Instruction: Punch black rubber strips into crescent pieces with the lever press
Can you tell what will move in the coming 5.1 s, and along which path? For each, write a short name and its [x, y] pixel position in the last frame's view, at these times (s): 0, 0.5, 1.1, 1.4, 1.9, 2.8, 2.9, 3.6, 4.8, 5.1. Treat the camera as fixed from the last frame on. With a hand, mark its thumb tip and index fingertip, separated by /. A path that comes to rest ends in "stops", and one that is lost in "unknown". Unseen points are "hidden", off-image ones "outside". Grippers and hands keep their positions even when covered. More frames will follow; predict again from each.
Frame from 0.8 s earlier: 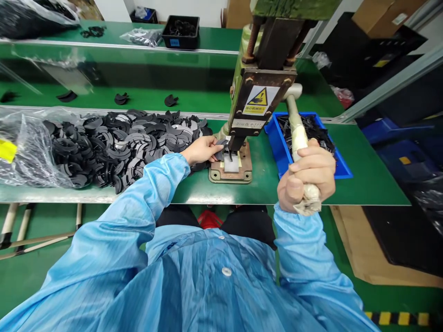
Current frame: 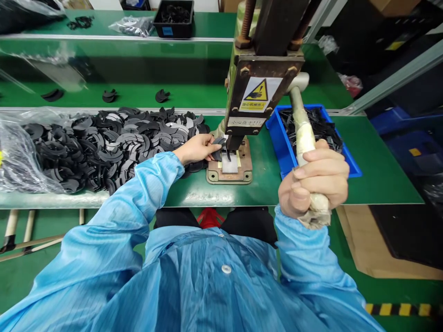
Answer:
tape-wrapped press lever: [305, 141] [305, 142] [305, 141] [304, 138] outside outside stops
dark gray crescent piece: [219, 148] [219, 148] [219, 148] [219, 151] [209, 165] [210, 206] [213, 204] [215, 187] [192, 101] [192, 101]
left hand: [224, 148]/[214, 148] [225, 149]/[213, 148] [227, 149]/[215, 149] [223, 149]/[218, 151] [216, 157]/[201, 161] [218, 194]/[204, 189] [220, 199]/[205, 189] [224, 183]/[213, 182] [193, 184]/[194, 190] [198, 189]/[195, 190]

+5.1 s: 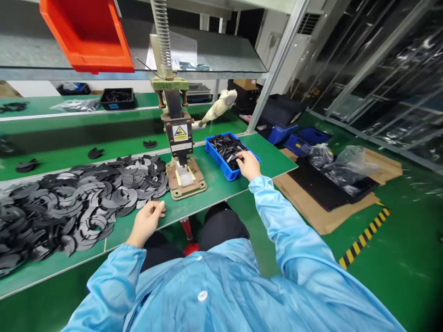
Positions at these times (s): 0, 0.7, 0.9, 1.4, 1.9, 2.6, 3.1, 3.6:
black rubber strip: hidden hidden hidden [240, 150] [187, 204] [185, 207] [180, 178] [184, 170]
left hand: [166, 203]/[164, 209] [165, 204]/[163, 211] [165, 203]/[163, 211] [164, 207]/[163, 215] [185, 211]/[184, 203] [189, 208]/[182, 213] [179, 178]/[177, 180] [180, 173]/[182, 174]
right hand: [238, 161]/[236, 157] [229, 157]/[226, 157] [230, 159]/[227, 158] [235, 152]/[235, 148] [191, 207]/[188, 197] [192, 208]/[182, 204] [205, 174]/[203, 163] [216, 109]/[215, 106]

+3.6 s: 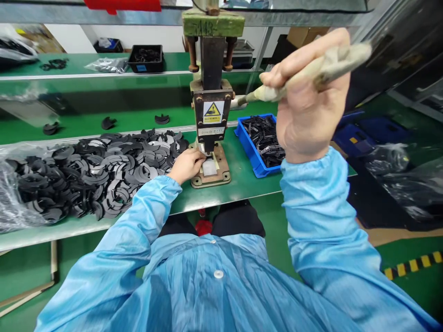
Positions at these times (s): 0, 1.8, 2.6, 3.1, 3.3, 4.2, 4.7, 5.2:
tape-wrapped press lever: [301, 78] [247, 134] stops
dark gray crescent piece: hidden hidden [96, 211] [173, 203] [178, 202] [201, 156] [202, 158] [205, 157]
left hand: [203, 159]/[206, 160] [108, 205]/[95, 209] [111, 204]/[98, 204] [172, 214]/[173, 204] [179, 214]/[181, 199] [205, 154]/[199, 155] [209, 157]/[205, 154] [155, 184]/[154, 176]
right hand: [300, 73]/[287, 68] [245, 168]/[257, 171] [250, 170]/[256, 170] [248, 172]/[251, 172] stops

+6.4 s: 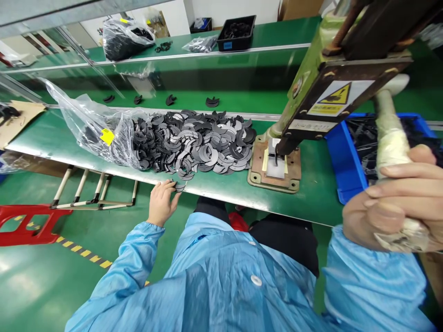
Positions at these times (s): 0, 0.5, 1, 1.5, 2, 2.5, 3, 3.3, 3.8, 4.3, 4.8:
tape-wrapped press lever: [392, 149] [404, 154] [406, 153] [404, 152] [403, 151] [404, 151] [406, 153] [406, 151] hidden hidden hidden
dark gray crescent piece: [276, 156] [276, 156] [276, 156] [276, 156] [276, 156] [276, 156] [276, 156] [276, 156] [275, 156] [276, 191] [283, 197]
dark gray crescent piece: [179, 185] [217, 173] [268, 153] [269, 154] [271, 155] [269, 153] [269, 155] [269, 154] [266, 158] [267, 191] [272, 197]
left hand: [179, 194]/[177, 190] [219, 177]/[212, 176] [271, 153]/[264, 155] [273, 155]/[261, 152] [279, 157]/[268, 156] [276, 155]/[266, 155] [275, 157]/[267, 156] [275, 156]/[268, 156] [273, 155]/[265, 157] [282, 188]/[264, 189] [289, 195]/[266, 195]
right hand: [377, 214]/[378, 205] [385, 210]/[373, 207] [378, 210]/[371, 208] [384, 209]/[376, 207] [380, 208]/[374, 208] [383, 210]/[372, 209] [392, 209]/[371, 208] [388, 211]/[372, 210] unknown

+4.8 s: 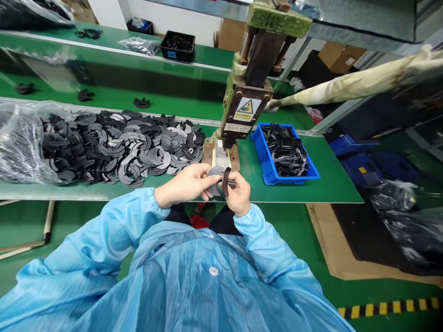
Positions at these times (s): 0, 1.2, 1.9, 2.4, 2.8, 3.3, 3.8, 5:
dark gray crescent piece: [215, 180] [207, 167] [191, 93] [191, 93] [191, 93] [186, 95] [187, 105] [169, 103]
left hand: [228, 178]/[213, 182] [212, 160]/[203, 168] [195, 108]/[193, 112] [198, 181]/[194, 192] [196, 129]/[191, 131] [191, 105]/[187, 94] [189, 110]/[186, 102] [197, 195]/[191, 201]
right hand: [218, 183]/[220, 180] [227, 183]/[228, 173] [248, 179]/[246, 176] [269, 176]/[265, 174] [261, 181]/[259, 178] [251, 183]/[250, 179] [251, 181]/[249, 179] [314, 164]/[313, 161]

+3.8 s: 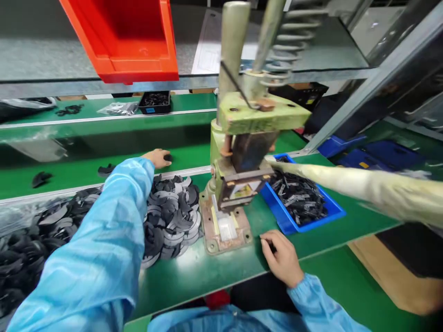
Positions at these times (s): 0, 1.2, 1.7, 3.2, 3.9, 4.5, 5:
tape-wrapped press lever: [360, 184] [360, 184] [360, 184] [397, 192] [303, 241] [282, 230] [283, 230]
dark gray crescent piece: [167, 158] [142, 171] stops
black rubber strip: hidden [322, 197] [237, 306] [212, 218] [217, 217] hidden hidden
left hand: [171, 164]/[166, 155] [199, 294]/[193, 301] [237, 323]/[235, 295] [210, 220]/[203, 217] [215, 221]/[217, 218] [142, 323]/[140, 310] [113, 282]/[90, 279]
right hand: [261, 240]/[259, 239] [327, 203]/[322, 198] [249, 304]/[240, 296] unknown

